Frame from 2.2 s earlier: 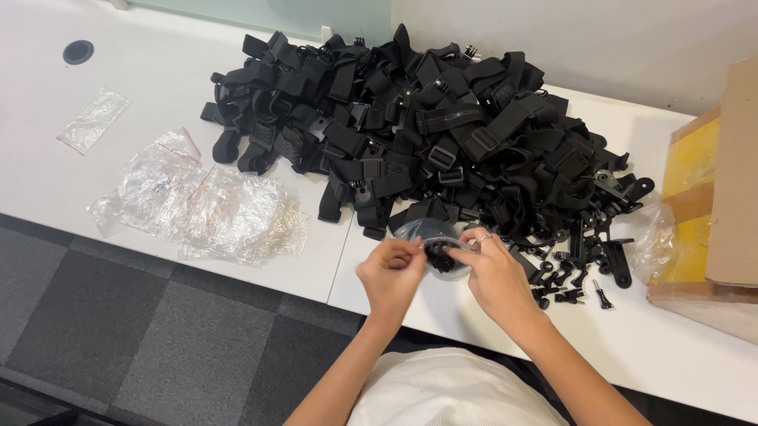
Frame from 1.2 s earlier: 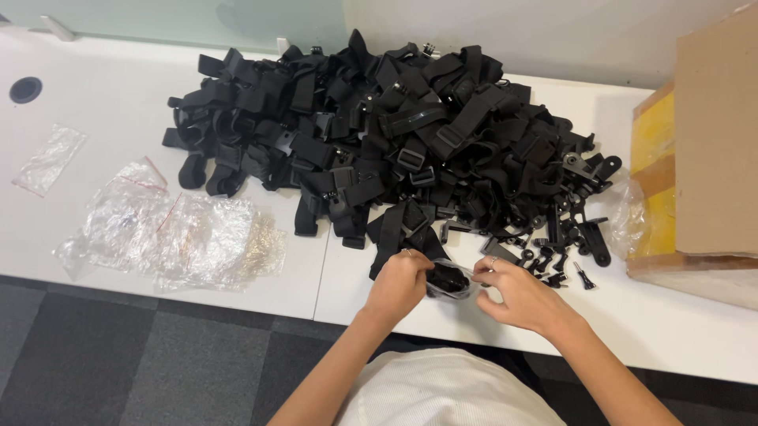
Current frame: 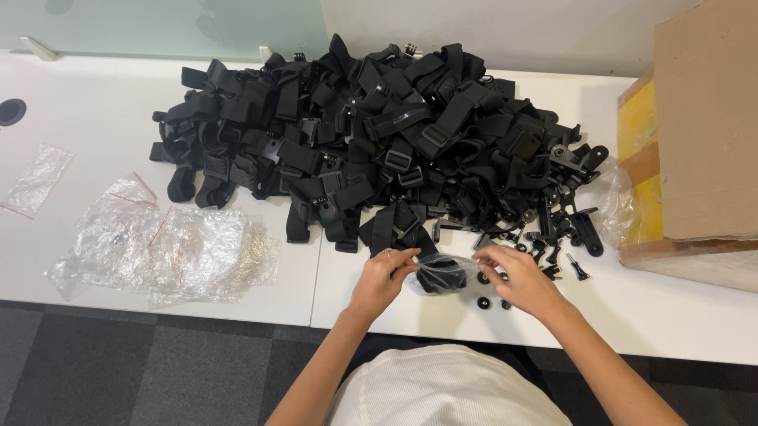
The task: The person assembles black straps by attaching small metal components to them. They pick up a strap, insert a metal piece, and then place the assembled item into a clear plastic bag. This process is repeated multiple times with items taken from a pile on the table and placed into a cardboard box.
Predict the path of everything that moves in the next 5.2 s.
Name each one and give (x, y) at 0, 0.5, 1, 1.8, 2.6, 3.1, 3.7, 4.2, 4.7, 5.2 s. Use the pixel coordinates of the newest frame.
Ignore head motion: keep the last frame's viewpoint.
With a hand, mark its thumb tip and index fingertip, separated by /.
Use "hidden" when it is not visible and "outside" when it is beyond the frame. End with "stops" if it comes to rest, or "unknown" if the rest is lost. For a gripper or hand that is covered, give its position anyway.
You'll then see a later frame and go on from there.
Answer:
clear zip bag with a black strap inside: (443, 275) (443, 275) (444, 276) (442, 278) (439, 283) (450, 275) (495, 234) (742, 186) outside outside
left hand: (416, 267)/(418, 251) (418, 268)/(417, 266) (424, 270)/(423, 267) (427, 269)/(427, 267) (431, 270)/(430, 269) (437, 272)/(430, 272) (483, 227)/(459, 241) (711, 217)/(696, 223) (619, 155)/(616, 161) (592, 169)/(587, 177)
right hand: (481, 269)/(476, 258) (471, 267)/(474, 264) (462, 267)/(467, 262) (458, 269)/(458, 263) (442, 274)/(444, 268) (455, 275)/(472, 270) (515, 254)/(543, 209) (660, 244)/(717, 191) outside outside

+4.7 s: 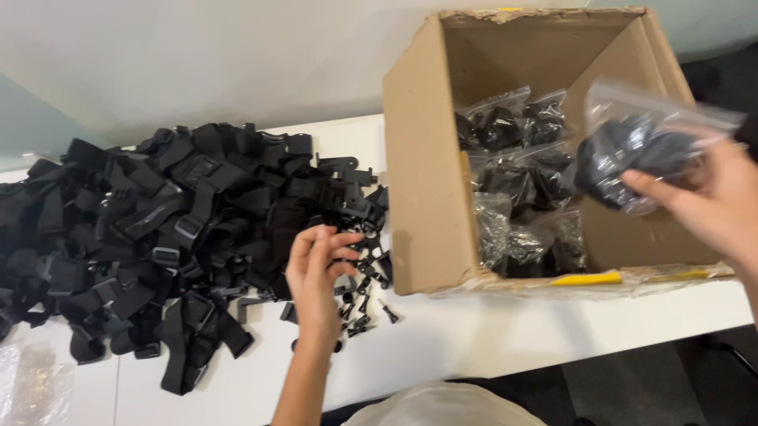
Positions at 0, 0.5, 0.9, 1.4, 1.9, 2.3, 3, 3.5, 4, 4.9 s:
clear zip bag with a black strap inside: (646, 154) (565, 220) (543, 237) (543, 237) hidden hidden hidden hidden hidden hidden
black head strap with mount plate: hidden hidden hidden hidden hidden (69, 271) (20, 244) (217, 300) (204, 345) (190, 338)
left hand: (323, 230)/(334, 231) (334, 235)/(342, 239) (325, 240)/(334, 244) (236, 278)/(250, 276) (139, 294)/(163, 288) (80, 283)/(69, 276) (36, 256)/(16, 250) (145, 336)/(123, 301) (177, 370)/(198, 329) (183, 325)/(186, 305)
right hand: (628, 182)/(653, 132) (581, 226)/(575, 192) (565, 224)/(561, 190) (413, 256)/(406, 217) (240, 273)/(248, 225) (176, 264)/(190, 225) (151, 268)/(173, 255) (218, 299)/(222, 297) (239, 357)/(253, 347) (360, 320)/(364, 305)

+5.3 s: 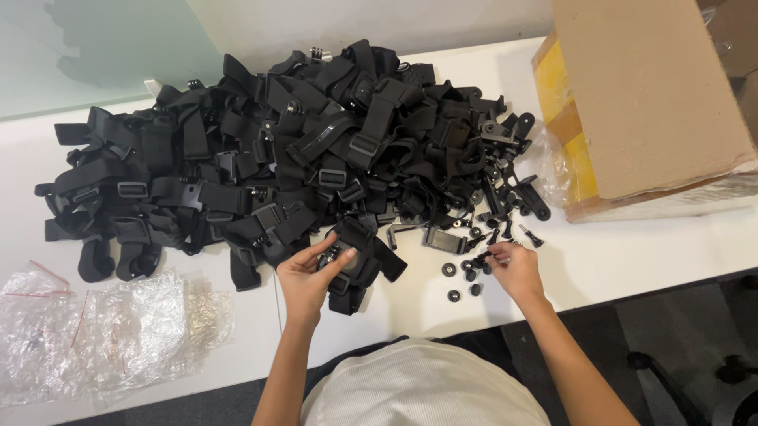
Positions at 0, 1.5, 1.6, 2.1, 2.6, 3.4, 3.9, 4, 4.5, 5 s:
black head strap with mount plate: (355, 259) (348, 266) (351, 267) (359, 279) (356, 279) (362, 280) (364, 282) (363, 282) (364, 282) (370, 287)
black thumb screw: hidden (486, 230) (450, 215) (375, 237) (367, 243) (386, 249) (389, 252) (391, 250) (386, 253) (391, 260)
left hand: (349, 255)/(336, 234) (350, 260)/(340, 238) (356, 261)/(344, 240) (366, 269)/(355, 242) (362, 266)/(352, 240) (373, 274)/(365, 249) (376, 274)/(369, 248) (376, 274)/(369, 248) (378, 274)/(371, 250) (383, 277)/(377, 252)
right hand: (492, 258)/(490, 247) (478, 239)/(480, 219) (452, 230)/(454, 211) (384, 236)/(389, 226) (381, 243)/(382, 237) (400, 216)/(412, 257) (399, 232)/(400, 254) (403, 228)/(410, 259) (400, 243)/(399, 250) (403, 251)/(399, 244)

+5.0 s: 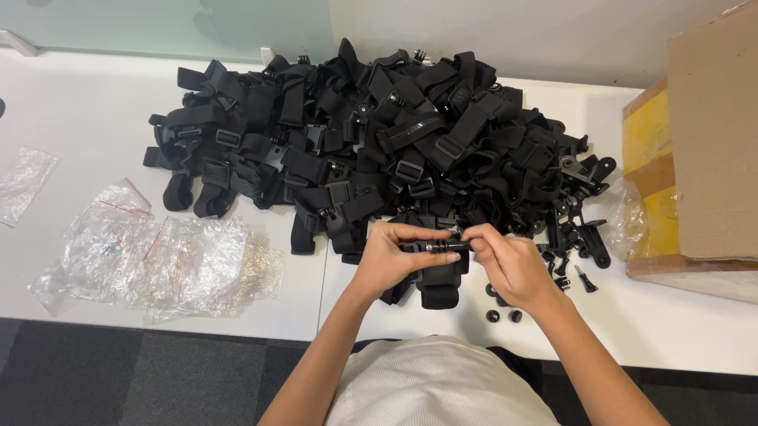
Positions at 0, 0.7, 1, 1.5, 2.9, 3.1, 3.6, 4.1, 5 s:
black head strap with mount plate: (435, 264) (437, 261) (437, 265) (437, 262) (441, 253) (442, 248) (444, 250) (441, 248) (434, 246)
left hand: (450, 258)/(448, 235) (450, 255)/(450, 232) (452, 259)/(451, 234) (454, 259)/(450, 235) (373, 204)/(384, 192) (373, 224)/(380, 214) (429, 235)/(429, 217) (413, 226)/(426, 214) (426, 236)/(412, 219)
right hand: (472, 240)/(467, 235) (485, 246)/(479, 228) (475, 240)/(477, 249) (474, 232)/(478, 260) (498, 223)/(452, 217) (493, 221)/(454, 217) (454, 230)/(446, 219) (457, 245)/(457, 201) (448, 251)/(451, 208)

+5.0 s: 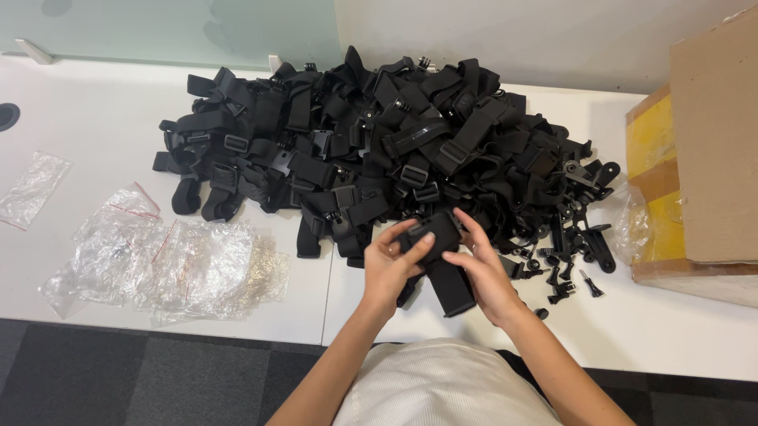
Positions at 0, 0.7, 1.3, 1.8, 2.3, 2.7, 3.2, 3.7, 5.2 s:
black head strap with mount plate: (438, 248) (468, 286) (480, 288) (480, 301) stops
clear zip bag: hidden hidden (238, 255) (245, 245) (231, 223) (200, 229) (328, 186) (384, 185) (448, 221)
left hand: (430, 238)/(416, 222) (418, 295)/(438, 285) (267, 266)/(241, 252) (277, 239)/(275, 236) (210, 231)/(198, 227) (162, 241)/(156, 236) (287, 197)/(280, 182) (325, 191)/(310, 172) (409, 242)/(431, 235)
right hand: (452, 253)/(455, 211) (468, 281)/(472, 273) (467, 276)/(491, 259) (436, 236)/(442, 217) (405, 259)/(408, 243) (413, 251)/(415, 239) (400, 233)/(385, 215) (426, 210)/(416, 201) (485, 227)/(495, 225)

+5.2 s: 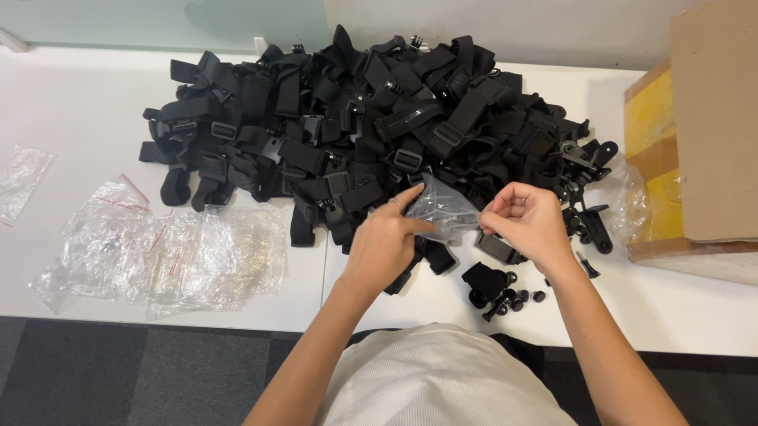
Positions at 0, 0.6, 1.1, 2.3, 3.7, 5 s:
black head strap with mount plate: (487, 285) (484, 286) (499, 240) (448, 246) (434, 253) (445, 269)
black thumb screw: (493, 311) (491, 311) hidden (463, 272) (444, 273) hidden
clear zip bag: (445, 211) (430, 263) (429, 268) (441, 265) (436, 249) (445, 263)
left hand: (406, 234)/(428, 226) (413, 255)/(424, 224) (411, 255)/(431, 237) (427, 264)/(432, 231) (416, 266)/(426, 223) (433, 261)/(422, 263)
right hand: (484, 216)/(494, 213) (498, 300)/(467, 272) (503, 249)/(498, 215) (439, 266)/(460, 233) (439, 253)/(447, 245) (483, 276)/(479, 273)

